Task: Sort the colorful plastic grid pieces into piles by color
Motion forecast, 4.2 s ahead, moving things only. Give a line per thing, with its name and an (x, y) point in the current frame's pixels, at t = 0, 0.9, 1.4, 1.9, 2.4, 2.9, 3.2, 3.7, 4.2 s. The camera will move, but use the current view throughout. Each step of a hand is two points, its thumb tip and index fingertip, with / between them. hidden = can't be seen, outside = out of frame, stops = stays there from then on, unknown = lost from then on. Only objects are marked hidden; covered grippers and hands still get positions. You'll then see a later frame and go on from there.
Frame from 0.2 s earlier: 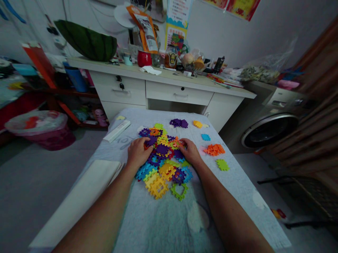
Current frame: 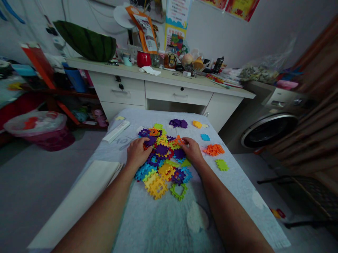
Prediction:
orange grid piece: (179, 141) (217, 148) hidden hidden hidden hidden hidden hidden hidden
solid purple square piece: (180, 153) (180, 153) (180, 153) (180, 153) (183, 135) (180, 125) stops
right hand: (182, 145)/(181, 139) (223, 150)/(221, 149) (195, 150)/(193, 146) (182, 159)/(178, 152) (185, 139)/(183, 136) (183, 129)/(182, 123) (185, 130)/(183, 124) (181, 130)/(179, 128) (177, 146)/(176, 143)

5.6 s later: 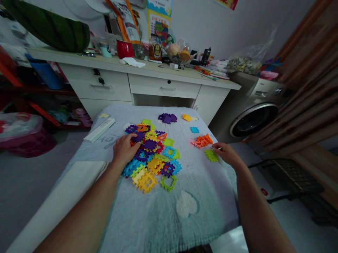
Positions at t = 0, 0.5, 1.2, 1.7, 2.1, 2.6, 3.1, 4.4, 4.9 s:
light blue square frame piece: (169, 153) (169, 153) (170, 151) (181, 137) (194, 127) (192, 128) stops
right hand: (214, 149)/(212, 150) (207, 157)/(208, 151) (170, 156)/(169, 146) (182, 141)/(182, 135) (196, 129)/(196, 125) (193, 128)/(195, 126) (191, 130)/(193, 127) (195, 144)/(198, 133) (197, 141)/(201, 129)

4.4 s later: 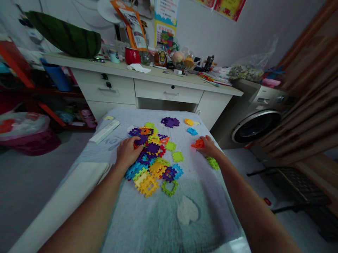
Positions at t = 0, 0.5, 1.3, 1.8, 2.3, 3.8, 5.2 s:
lime green frame piece: hidden hidden hidden hidden hidden (177, 159) (214, 153)
right hand: (197, 149)/(200, 138) (198, 146)/(203, 134) (207, 162)/(209, 155) (202, 155)/(203, 152) (207, 161)/(210, 152) (179, 159)/(177, 154) (213, 153)/(213, 153)

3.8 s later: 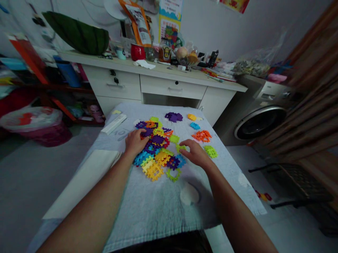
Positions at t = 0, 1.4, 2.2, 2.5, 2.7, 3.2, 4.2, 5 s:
lime green frame piece: (181, 148) (215, 146) (214, 148) stops
solid lime green square piece: (180, 149) (180, 149) (180, 149) (180, 149) (180, 148) (194, 144) (206, 149) (206, 149)
purple window grid piece: (173, 163) (173, 163) (173, 163) (173, 163) (173, 163) (173, 163) (173, 163) (178, 150)
right hand: (182, 149)/(180, 145) (215, 146)/(215, 146) (213, 146)/(216, 142) (188, 148)/(187, 143) (177, 153)/(179, 143) (193, 148)/(194, 139) (174, 160)/(174, 156) (183, 147)/(182, 145)

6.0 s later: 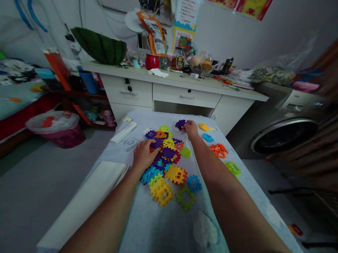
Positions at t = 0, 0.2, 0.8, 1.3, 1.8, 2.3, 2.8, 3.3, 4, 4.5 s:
small purple grid piece: (177, 141) (177, 141) (177, 140) (178, 137) (177, 123) hidden hidden hidden hidden hidden
solid lime green square piece: (185, 152) (185, 152) (185, 152) (185, 152) (185, 152) (185, 152) (185, 152) (185, 152) (185, 152) (189, 158)
orange square frame piece: (161, 134) (161, 134) (161, 134) (161, 134) (165, 137) (168, 142) (170, 147) (171, 152) stops
left hand: (156, 149)/(155, 143) (156, 149)/(156, 143) (157, 149)/(155, 143) (158, 149)/(156, 143) (159, 148)/(158, 144) (155, 147)/(158, 145) (156, 145)/(154, 139) (155, 142)/(156, 140) (160, 146)/(161, 144) (162, 153)/(162, 150)
right hand: (184, 125)/(187, 122) (184, 128)/(185, 124) (182, 143)/(181, 143) (183, 141)/(183, 139) (180, 126)/(181, 124) (166, 128)/(165, 127) (167, 139)/(165, 138) (174, 140)/(174, 140) (191, 149)/(186, 145) (190, 165)/(188, 158)

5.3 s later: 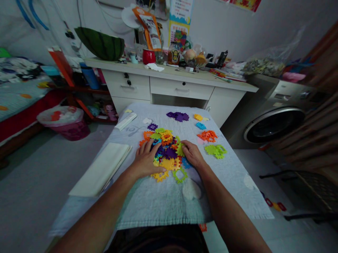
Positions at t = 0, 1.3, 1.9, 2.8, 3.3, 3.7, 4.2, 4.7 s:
light blue grid piece: (187, 162) (187, 162) (187, 162) (202, 128) (198, 126) stops
solid lime green square piece: (180, 148) (222, 149) (221, 151) hidden hidden hidden hidden hidden
left hand: (163, 169)/(161, 144) (161, 154)/(161, 146) (159, 152)/(159, 145) (160, 150)/(161, 142) (162, 155)/(161, 145) (162, 153)/(162, 144) (158, 149)/(158, 142) (158, 152)/(158, 143)
right hand: (183, 147)/(179, 145) (229, 149)/(227, 146) (197, 155)/(196, 153) (206, 126)/(205, 124) (202, 124)/(200, 122) (191, 129)/(189, 126) (168, 166)/(165, 155) (164, 165)/(165, 158)

